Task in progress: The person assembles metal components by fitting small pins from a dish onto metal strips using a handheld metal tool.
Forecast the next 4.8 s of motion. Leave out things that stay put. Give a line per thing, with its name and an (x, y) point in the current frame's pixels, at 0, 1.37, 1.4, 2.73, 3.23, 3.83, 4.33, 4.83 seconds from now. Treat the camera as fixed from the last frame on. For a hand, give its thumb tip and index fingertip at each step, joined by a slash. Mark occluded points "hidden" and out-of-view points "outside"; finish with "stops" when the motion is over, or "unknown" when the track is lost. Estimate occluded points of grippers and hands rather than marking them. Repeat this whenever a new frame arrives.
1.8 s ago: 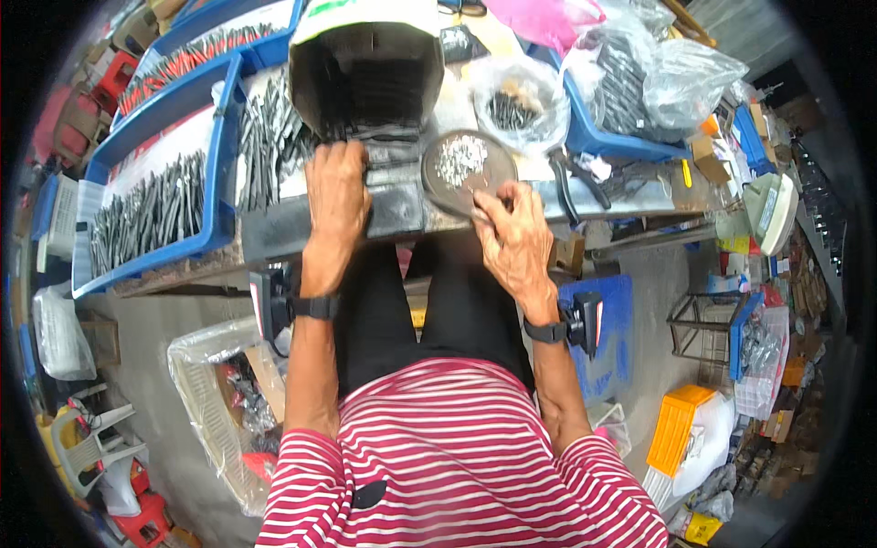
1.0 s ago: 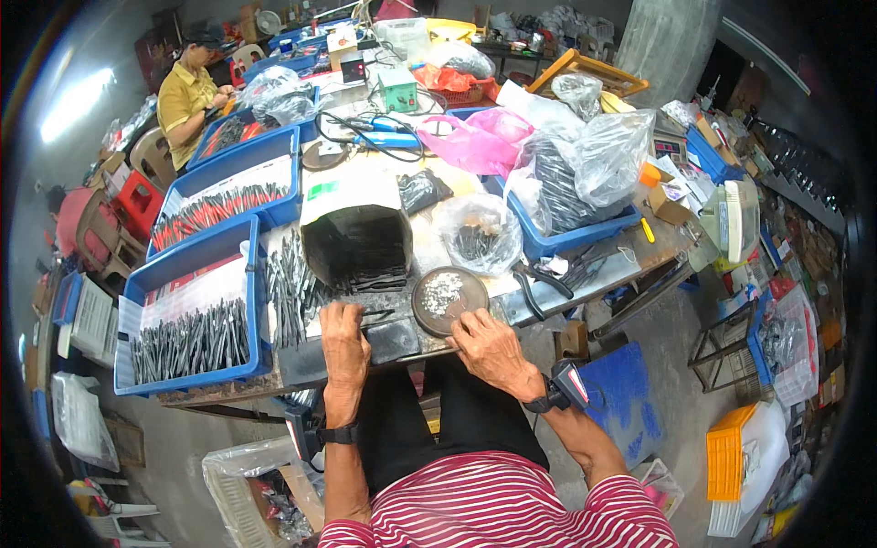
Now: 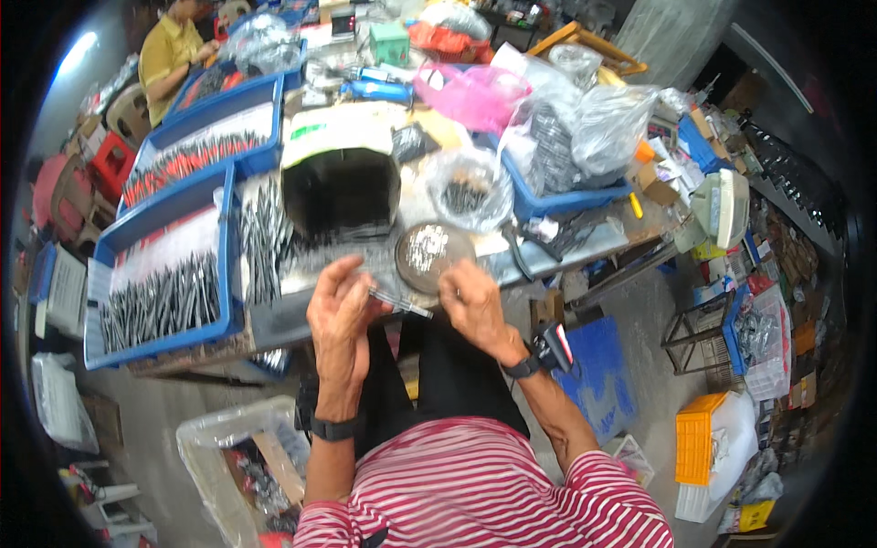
metal file tool with dark handle: (452, 290) (465, 296) (464, 296) (471, 297) (466, 296) stops
thin dark metal strip: (391, 299) (422, 305) (421, 305) (423, 312) stops
left hand: (365, 282)/(357, 260) (414, 307)/(414, 300) (415, 306)/(416, 300) (416, 308)/(415, 308) stops
right hand: (447, 285)/(453, 285) (432, 297)/(432, 301) (432, 297)/(432, 301) (435, 303)/(431, 311) (432, 308)/(429, 311) unknown

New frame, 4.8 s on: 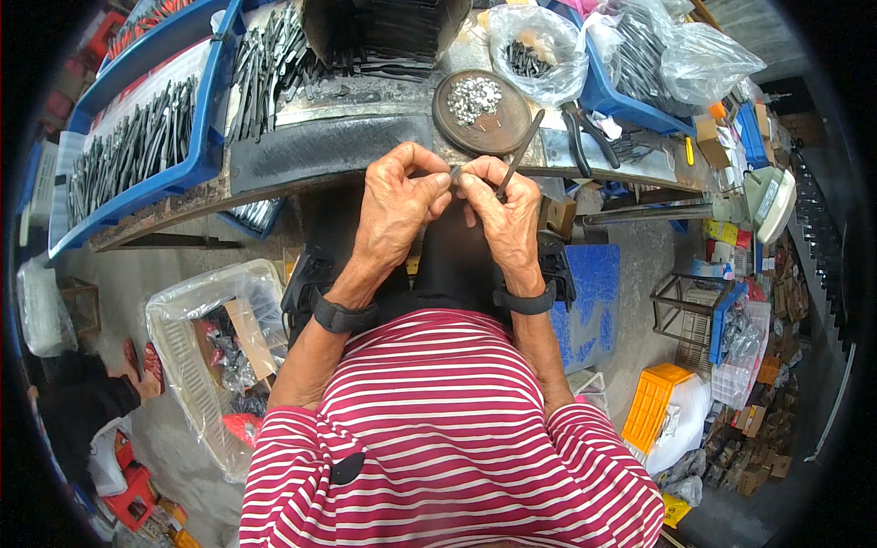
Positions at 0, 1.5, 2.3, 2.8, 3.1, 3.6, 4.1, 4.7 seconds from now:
metal file tool with dark handle: (513, 166) (532, 143) (481, 119) (486, 139) (477, 149) (496, 133) (528, 145) (527, 161)
thin dark metal strip: (454, 175) (451, 163) (437, 167) (439, 169) (439, 168) (445, 167) stops
right hand: (466, 175)/(460, 181) (488, 147)/(483, 152) (497, 136)/(484, 118) (487, 149)/(485, 132) (482, 156)/(483, 138) (488, 150)/(492, 140) (482, 155)/(485, 152) (464, 167)/(473, 152)

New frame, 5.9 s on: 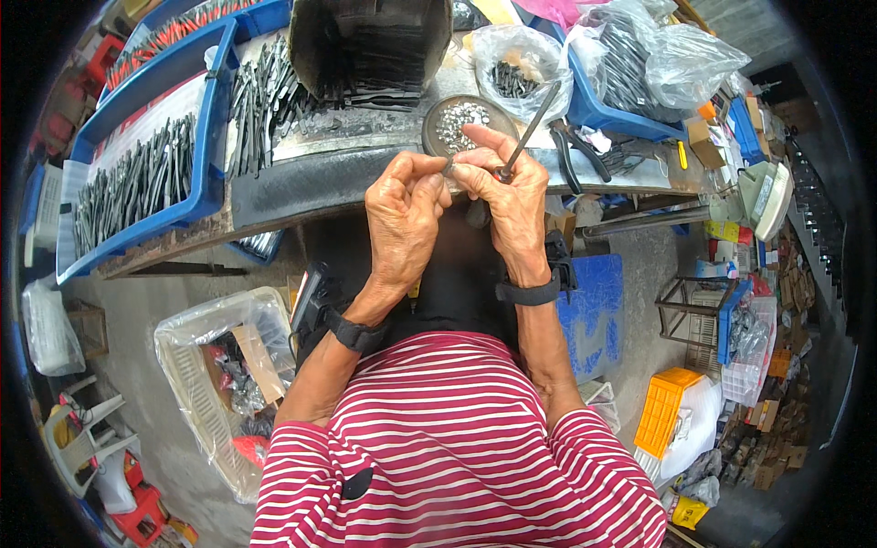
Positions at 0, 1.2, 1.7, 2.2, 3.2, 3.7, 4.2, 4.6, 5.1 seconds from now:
metal file tool with dark handle: (515, 153) (522, 145) (537, 125) (500, 56) (495, 67) (490, 71) (528, 66) (547, 134) (512, 182)
thin dark metal strip: (445, 169) (462, 147) (459, 155) (443, 163) (443, 169) (439, 172) (441, 173) (452, 176) (449, 176)
small dark metal fitting: hidden hidden hidden hidden hidden hidden hidden (498, 134) (457, 192)
left hand: (439, 176)/(447, 170) (454, 153)/(458, 148) (453, 158)/(454, 149) (438, 166)/(441, 157) (438, 173)/(442, 163) (436, 176)/(439, 167) (437, 176)/(440, 168) (447, 182)/(450, 173) (443, 178)/(440, 167)
right hand: (457, 166)/(467, 133) (471, 146)/(479, 131) (496, 125)/(484, 128) (508, 83)/(504, 80) (508, 84)/(513, 73) (513, 89)/(513, 68) (518, 88)/(521, 84) (502, 141)/(495, 128) (468, 202)/(466, 184)

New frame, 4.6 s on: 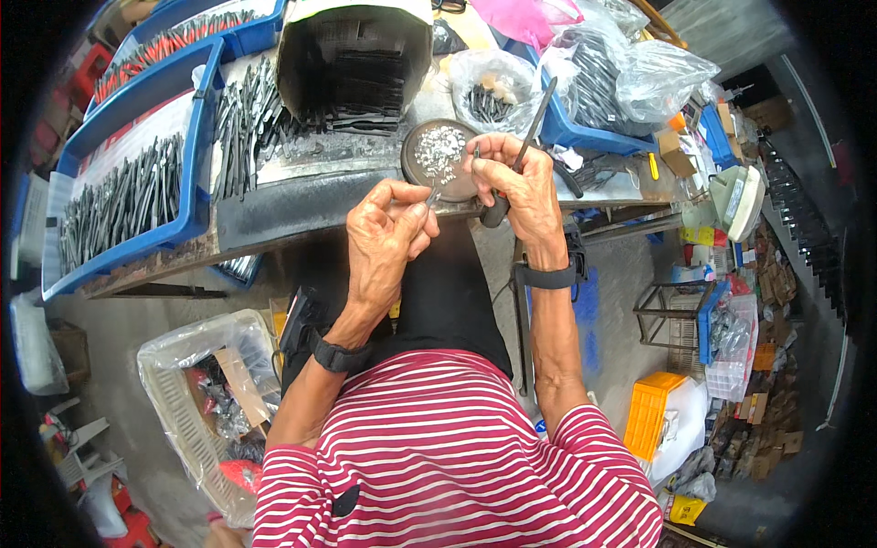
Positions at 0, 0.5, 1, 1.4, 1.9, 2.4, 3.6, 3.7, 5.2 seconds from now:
metal file tool with dark handle: (521, 155) (488, 202) (506, 220) (527, 224) (528, 218) (530, 219) (532, 224) (532, 223) (582, 132)
thin dark metal strip: (430, 199) (427, 199) (430, 207) (447, 223) (459, 234) (462, 234) (462, 233) (461, 232) (441, 187)
small dark metal fitting: (474, 156) (435, 214) (442, 224) (470, 220) (473, 220) (474, 223) (468, 228) (468, 227) (450, 178)
left hand: (426, 204)/(428, 195) (422, 201)/(419, 190) (436, 218)/(428, 204) (442, 228)/(446, 219) (449, 239)/(457, 230) (452, 242)/(461, 235) (453, 239)/(459, 236) (452, 237)/(459, 234) (433, 191)/(429, 188)
right hand: (478, 163)/(471, 151) (446, 223)/(444, 206) (455, 219)/(452, 211) (484, 213)/(477, 211) (493, 203)/(482, 206) (491, 206)/(482, 211) (483, 216)/(478, 217) (482, 213)/(477, 215) (543, 129)/(547, 111)

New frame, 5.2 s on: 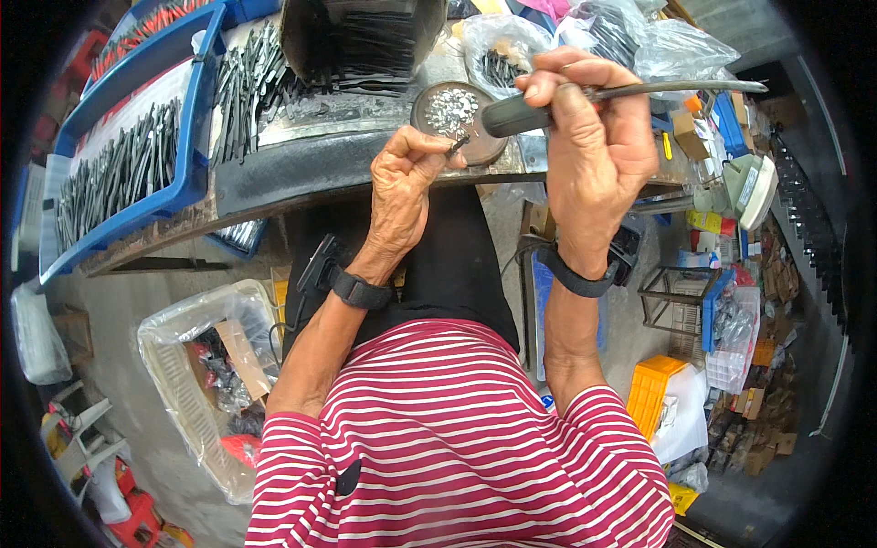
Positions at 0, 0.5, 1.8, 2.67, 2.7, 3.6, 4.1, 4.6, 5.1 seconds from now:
metal file tool with dark handle: (610, 93) (547, 110) (523, 156) (501, 169) (500, 166) (499, 166) (497, 179) (522, 169) (469, 145)
thin dark metal strip: (454, 148) (452, 150) (462, 170) (465, 184) (463, 183) (218, 112) hidden hidden hidden
left hand: (446, 152)/(441, 150) (447, 153)/(443, 149) (457, 180)/(463, 161) (464, 187)/(468, 174) (464, 188)/(468, 174) (244, 112)/(243, 79) (267, 113)/(276, 73) (351, 97)/(363, 76) (358, 100)/(363, 79)
right hand: (569, 87)/(574, 69) (504, 104)/(510, 92) (477, 160)/(490, 142) (476, 160)/(471, 175) (476, 159)/(468, 175) (469, 170)/(464, 187) (473, 178)/(464, 190) (489, 165)/(487, 165) (467, 167)/(476, 144)

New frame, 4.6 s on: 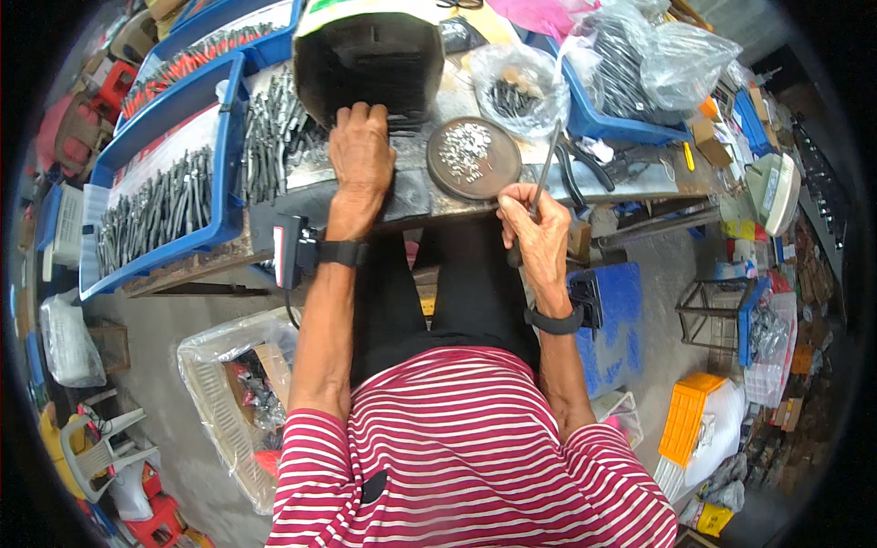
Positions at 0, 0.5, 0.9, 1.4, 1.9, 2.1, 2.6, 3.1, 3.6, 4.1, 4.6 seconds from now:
metal file tool with dark handle: (536, 199) (484, 179) (485, 178) (476, 197) (494, 175) (501, 171) (526, 176) (517, 209) (499, 225) (519, 203) (524, 200)
thin dark metal strip: hidden hidden hidden (380, 154) (391, 203) (402, 211) (434, 223) (445, 235) (446, 219) (458, 216) (461, 220)
left hand: (372, 137)/(380, 117) (379, 140)/(381, 120) (377, 131)/(377, 120) (359, 166)/(363, 154) (383, 204)/(386, 194) (395, 213)/(396, 202) (433, 212)/(439, 204) (458, 224)/(465, 233) (459, 224)/(461, 236) (460, 225)/(464, 224) (459, 225)/(463, 225)
right hand: (504, 197)/(503, 197) (484, 200)/(491, 177) (472, 202)/(491, 174) (480, 204)/(491, 179) (486, 203)/(489, 191) (488, 199)/(491, 191) (487, 200)/(494, 200) (472, 227)/(479, 224) (474, 230)/(479, 227) (479, 225)/(481, 223) (479, 219)/(478, 218)

